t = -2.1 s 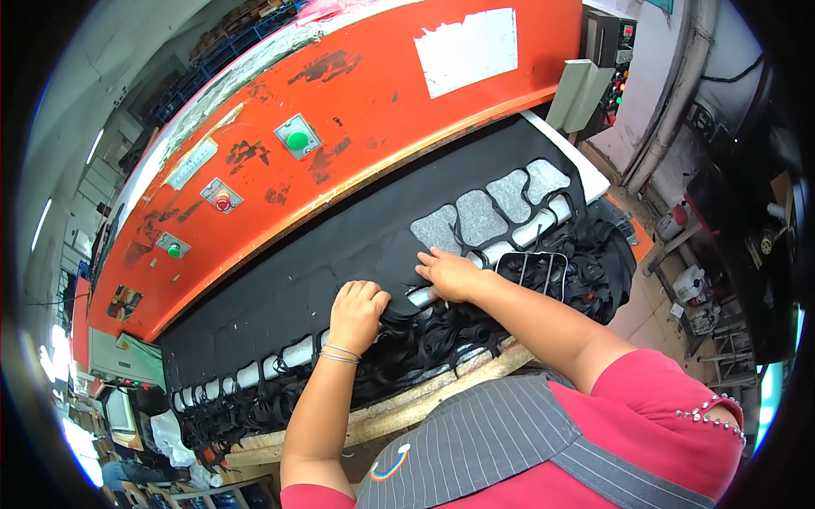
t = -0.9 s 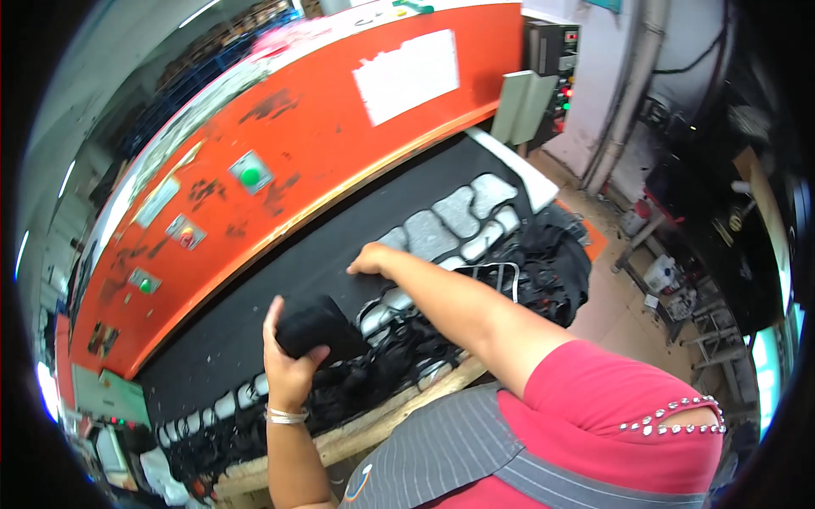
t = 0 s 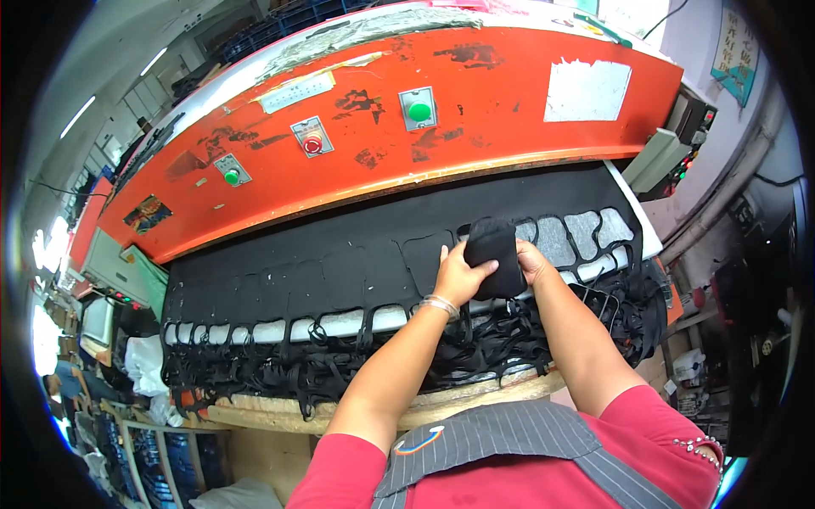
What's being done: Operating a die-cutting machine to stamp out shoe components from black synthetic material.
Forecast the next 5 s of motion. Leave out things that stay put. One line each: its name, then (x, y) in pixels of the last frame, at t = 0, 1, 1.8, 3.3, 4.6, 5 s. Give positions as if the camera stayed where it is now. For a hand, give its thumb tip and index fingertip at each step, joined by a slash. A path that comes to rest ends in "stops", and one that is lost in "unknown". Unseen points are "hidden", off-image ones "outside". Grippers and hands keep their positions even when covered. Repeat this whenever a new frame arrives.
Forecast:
stack of black die-cut fabric pieces: (494, 260) (358, 290) (382, 284) (377, 258) (349, 269) (296, 283)
left hand: (491, 265)/(479, 247) (342, 294)/(354, 277) (369, 280)/(387, 277) (373, 262)/(374, 244) (334, 275)/(348, 254) (278, 290)/(299, 258)
right hand: (501, 253)/(485, 242) (418, 243)/(432, 251) (437, 241)/(454, 235) (388, 257)/(377, 243) (378, 256)/(375, 253) (375, 241)/(383, 235)

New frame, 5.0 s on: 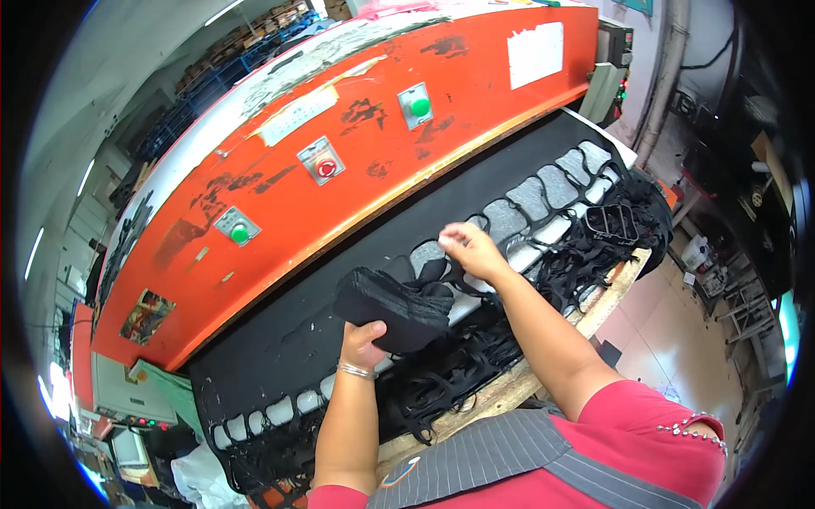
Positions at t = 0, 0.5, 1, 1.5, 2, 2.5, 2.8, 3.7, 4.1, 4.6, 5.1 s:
stack of black die-cut fabric pieces: (395, 309) (294, 377) (311, 335) (383, 319) (381, 328) (312, 383) (307, 379) (365, 327) (266, 402) (282, 379) (302, 381)
left hand: (382, 325)/(382, 286) (305, 406)/(274, 366) (312, 352)/(297, 326) (367, 315)/(378, 310) (370, 326)/(377, 317) (313, 402)/(289, 357) (307, 386)/(294, 355) (362, 347)/(334, 329) (288, 428)/(227, 380) (267, 398)/(264, 368) (292, 380)/(304, 371)
right hand: (440, 242)/(442, 235) (433, 296)/(437, 290) (385, 279)/(399, 283) (372, 265)/(395, 272) (392, 272)/(400, 279) (353, 314)/(366, 300) (353, 321)/(361, 317) (337, 293)/(358, 302) (348, 301)/(364, 293) (318, 341)/(333, 328) (315, 329)/(332, 310)

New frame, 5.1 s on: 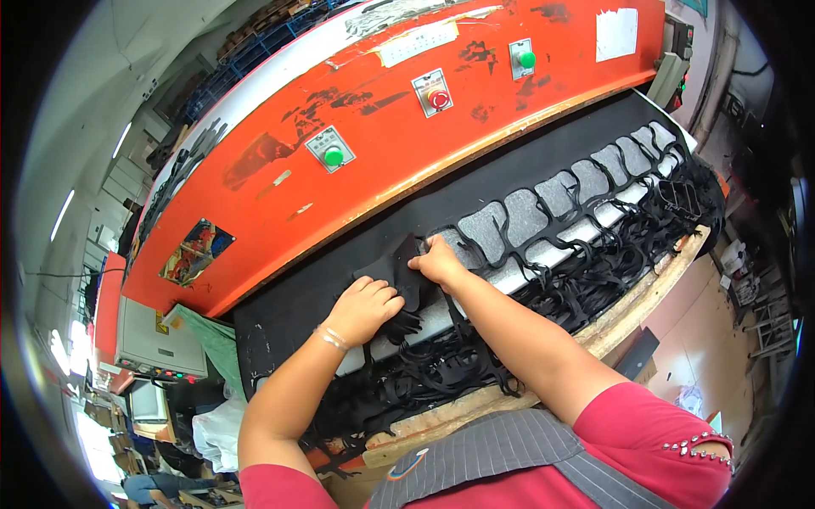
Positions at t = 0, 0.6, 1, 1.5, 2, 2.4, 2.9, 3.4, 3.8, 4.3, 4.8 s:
stack of black die-cut fabric pieces: (395, 313) (366, 329) (372, 344) (371, 358) (375, 363) (358, 366) (351, 369) (341, 365) (325, 350) (350, 341) (411, 293)
left hand: (383, 311)/(398, 302) (365, 354)/(378, 345) (381, 371)/(391, 367) (352, 364)/(363, 348) (375, 386)/(389, 381) (364, 390)/(372, 387) (357, 394)/(365, 395) (345, 389)/(352, 389) (303, 356)/(309, 337) (330, 328)/(342, 318) (399, 289)/(401, 284)
right hand: (409, 260)/(426, 243) (374, 320)/(390, 318) (381, 333)/(394, 345) (451, 418)/(463, 427) (380, 349)/(389, 340) (381, 373)/(373, 365) (368, 370)/(363, 363) (364, 383)/(352, 363) (409, 279)/(413, 251) (398, 266)/(410, 262) (414, 250)/(413, 251)

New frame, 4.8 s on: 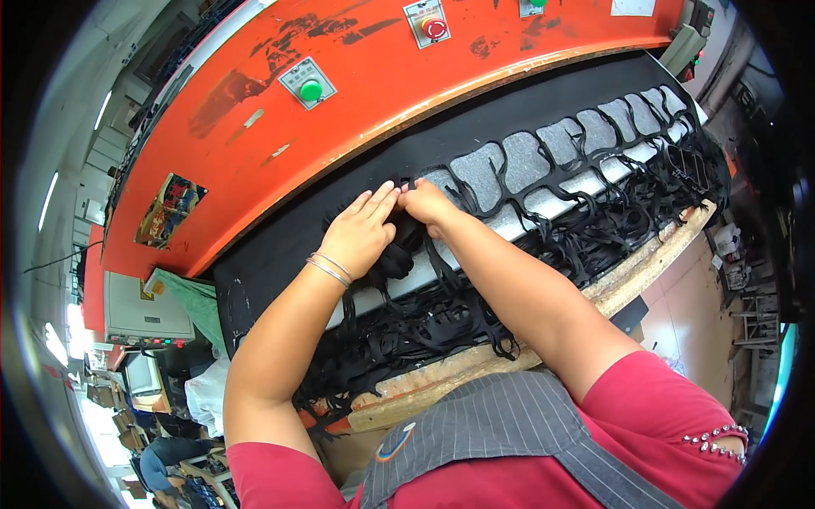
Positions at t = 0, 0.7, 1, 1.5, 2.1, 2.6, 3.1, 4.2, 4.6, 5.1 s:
stack of black die-cut fabric pieces: (392, 242) (318, 338) (307, 333) (319, 295) (324, 277) (318, 275) (334, 278) (296, 343) (340, 279) (295, 382)
left hand: (379, 238)/(380, 232) (290, 340)/(301, 297) (295, 350)/(287, 314) (320, 313)/(315, 277) (307, 298)/(310, 264) (285, 302)/(295, 270) (317, 299)/(325, 263) (298, 377)/(292, 328) (331, 302)/(316, 256) (302, 410)/(280, 359)
right hand: (396, 194)/(396, 196) (366, 219)/(380, 190) (347, 240)/(358, 230) (352, 246)/(362, 222) (350, 242)/(355, 224) (348, 242)/(361, 217) (345, 245)/(340, 240) (346, 255)/(354, 229) (342, 249)/(335, 241) (325, 232)/(345, 216)

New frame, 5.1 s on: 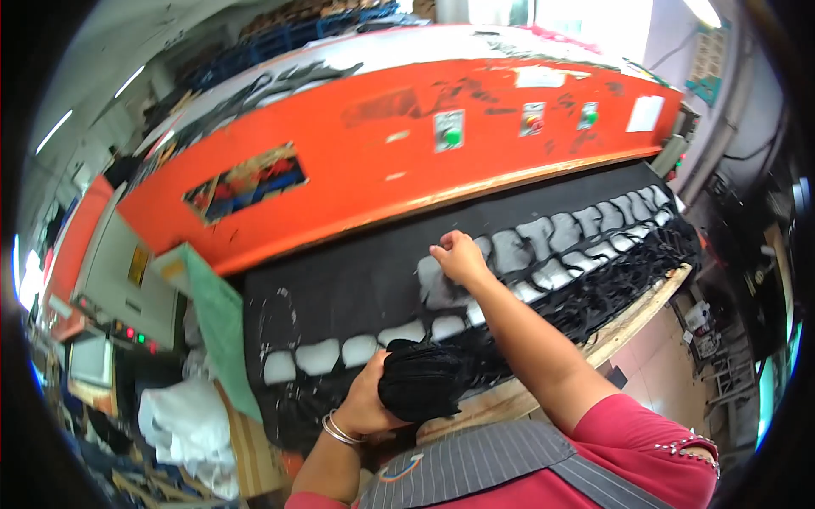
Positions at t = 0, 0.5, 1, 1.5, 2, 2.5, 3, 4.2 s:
stack of black die-cut fabric pieces: (424, 380) (392, 409) (403, 410) (413, 406) (403, 409) (350, 352) (323, 420) (337, 444)
left hand: (424, 416)/(409, 355) (379, 433)/(358, 387) (393, 431)/(384, 399) (400, 420)/(395, 408) (407, 433)/(384, 405) (353, 394)/(325, 340) (324, 453)/(307, 414) (328, 453)/(318, 429)
right hand: (429, 251)/(443, 243) (389, 296)/(409, 289) (376, 290)/(390, 272) (404, 376)/(402, 368) (352, 296)/(371, 283) (354, 320)/(347, 320) (319, 305)/(332, 311) (297, 357)/(291, 343)

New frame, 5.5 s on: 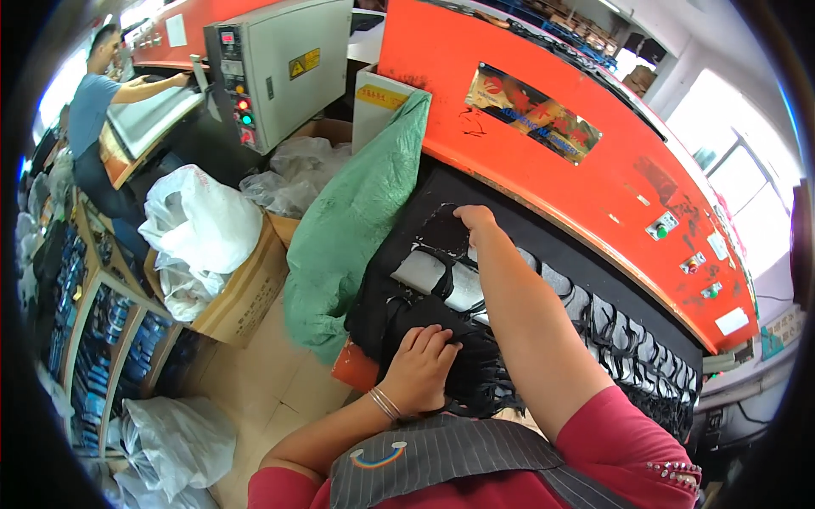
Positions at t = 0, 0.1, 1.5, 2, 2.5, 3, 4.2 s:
stack of black die-cut fabric pieces: (458, 356) (472, 364) outside outside outside outside hidden
left hand: (443, 378)/(459, 345) (455, 386)/(474, 354) outside outside outside outside outside
right hand: (456, 213)/(461, 216) (462, 211)/(466, 214) (418, 378)/(404, 359) outside outside outside outside

